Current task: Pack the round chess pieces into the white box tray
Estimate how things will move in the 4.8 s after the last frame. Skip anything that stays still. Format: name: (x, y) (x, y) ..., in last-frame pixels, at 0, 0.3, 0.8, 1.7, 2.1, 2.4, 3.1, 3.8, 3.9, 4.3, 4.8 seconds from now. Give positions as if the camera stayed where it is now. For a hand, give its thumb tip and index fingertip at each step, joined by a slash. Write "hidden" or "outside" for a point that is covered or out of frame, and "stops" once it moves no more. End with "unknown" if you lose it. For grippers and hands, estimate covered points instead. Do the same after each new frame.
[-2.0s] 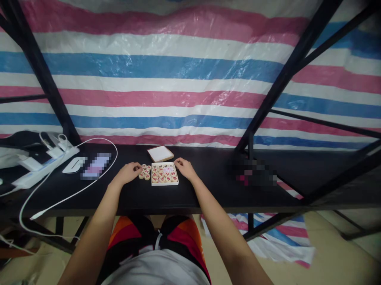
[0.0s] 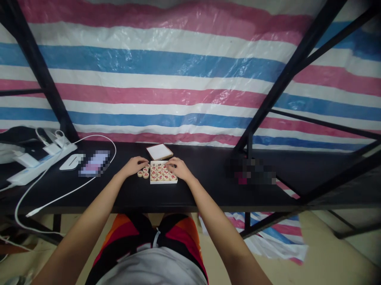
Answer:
round wooden chess piece: (143, 164) (143, 164) (143, 165) (161, 164) hidden hidden hidden hidden hidden hidden hidden
round wooden chess piece: (148, 166) (148, 166) (148, 166) (148, 166) (148, 166) (146, 166) (152, 163) (157, 166) (158, 165) hidden hidden
left hand: (147, 163)/(149, 163) (144, 164)/(146, 163) (144, 166)/(146, 164) (163, 169)/(161, 169) (144, 160)/(146, 160) (147, 166)/(148, 166) (154, 164)/(155, 164) (157, 167)/(160, 167) stops

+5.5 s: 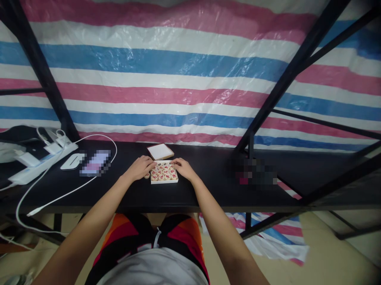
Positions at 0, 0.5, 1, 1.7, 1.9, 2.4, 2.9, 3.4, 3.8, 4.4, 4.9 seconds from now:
round wooden chess piece: (141, 173) (141, 173) (140, 171) (157, 162) hidden hidden hidden hidden hidden hidden hidden
round wooden chess piece: (146, 170) (146, 170) (146, 170) (146, 170) (146, 170) (147, 172) (144, 160) (164, 163) hidden hidden hidden
round wooden chess piece: (146, 176) (146, 176) (146, 176) (146, 176) (146, 176) (146, 176) (146, 176) (146, 176) (147, 178) (166, 160) (170, 160)
left hand: (156, 164)/(156, 166) (147, 164)/(145, 166) (143, 174)/(143, 171) (160, 162)/(160, 164) (149, 163)/(151, 163) (145, 175)/(149, 171) (147, 161)/(147, 160) (166, 163)/(166, 165) (149, 178)/(149, 178) (166, 163)/(166, 162) (169, 159)/(169, 161)

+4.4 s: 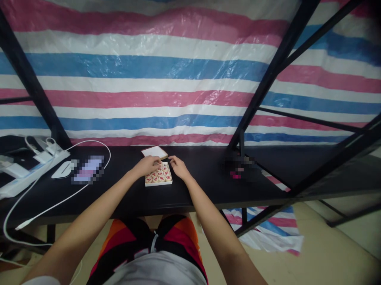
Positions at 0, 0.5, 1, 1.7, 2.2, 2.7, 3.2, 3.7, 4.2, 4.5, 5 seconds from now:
white box tray: (158, 175) (158, 175) (158, 175) (158, 175) (158, 175) (158, 175) (158, 175) hidden hidden hidden (154, 159)
yellow printed box lid with white inside: (155, 152) (155, 152) (155, 152) (146, 157) (153, 155) (156, 157) (157, 172) (160, 173) (159, 170) (156, 165) (156, 162)
right hand: (173, 163)/(168, 160) (172, 164)/(168, 162) (169, 163)/(166, 164) (170, 161)/(167, 162) (166, 162)/(164, 160) (169, 159)/(165, 157) (168, 164)/(169, 163) (169, 165)/(167, 163) (167, 163)/(169, 167) (164, 166)/(164, 163) (163, 167)/(165, 160)

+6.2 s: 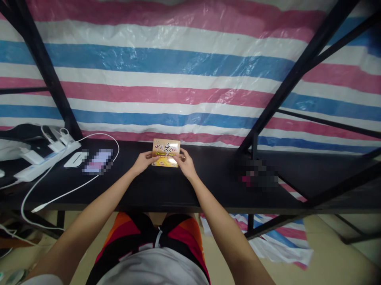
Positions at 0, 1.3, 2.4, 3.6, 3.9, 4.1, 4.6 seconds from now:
yellow printed box lid with white inside: (166, 153) (168, 157) (170, 154) (166, 161) (162, 167) stops
left hand: (160, 158)/(160, 154) (159, 158)/(160, 157) (163, 160)/(163, 155) (157, 158)/(157, 154) (157, 164)/(155, 155) (157, 164)/(154, 163) (156, 163)/(154, 163)
right hand: (175, 157)/(178, 149) (174, 157)/(174, 156) (176, 158)/(179, 153) (172, 161)/(174, 164) (170, 163)/(176, 173) (169, 165)/(175, 172) (174, 159)/(176, 167)

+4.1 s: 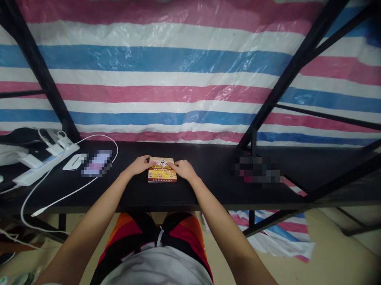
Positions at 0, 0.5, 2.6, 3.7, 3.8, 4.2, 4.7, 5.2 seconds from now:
yellow printed box lid with white inside: (163, 169) (163, 169) (163, 169) (161, 163) (161, 161) (168, 151) (166, 149) (162, 150)
right hand: (169, 164)/(175, 172) (173, 159)/(175, 167) (175, 159)/(174, 164) (177, 152)/(176, 161) (177, 153)/(177, 163) (180, 152)/(177, 149) (172, 154)/(178, 142) (171, 153)/(172, 150)

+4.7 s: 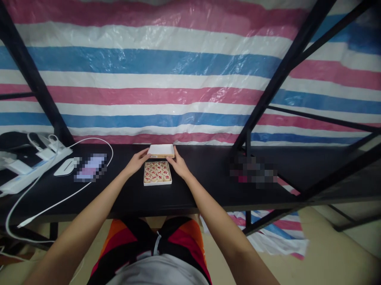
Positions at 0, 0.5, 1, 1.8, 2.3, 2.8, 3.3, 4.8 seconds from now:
left hand: (150, 154)/(151, 148) (148, 159)/(150, 159) (146, 159)/(147, 162) stops
right hand: (167, 157)/(173, 144) (167, 155)/(167, 152) (168, 158)/(165, 156) (163, 165)/(164, 162) (171, 158)/(171, 158) (172, 162)/(171, 163) (173, 161)/(171, 162) (176, 165)/(176, 166)

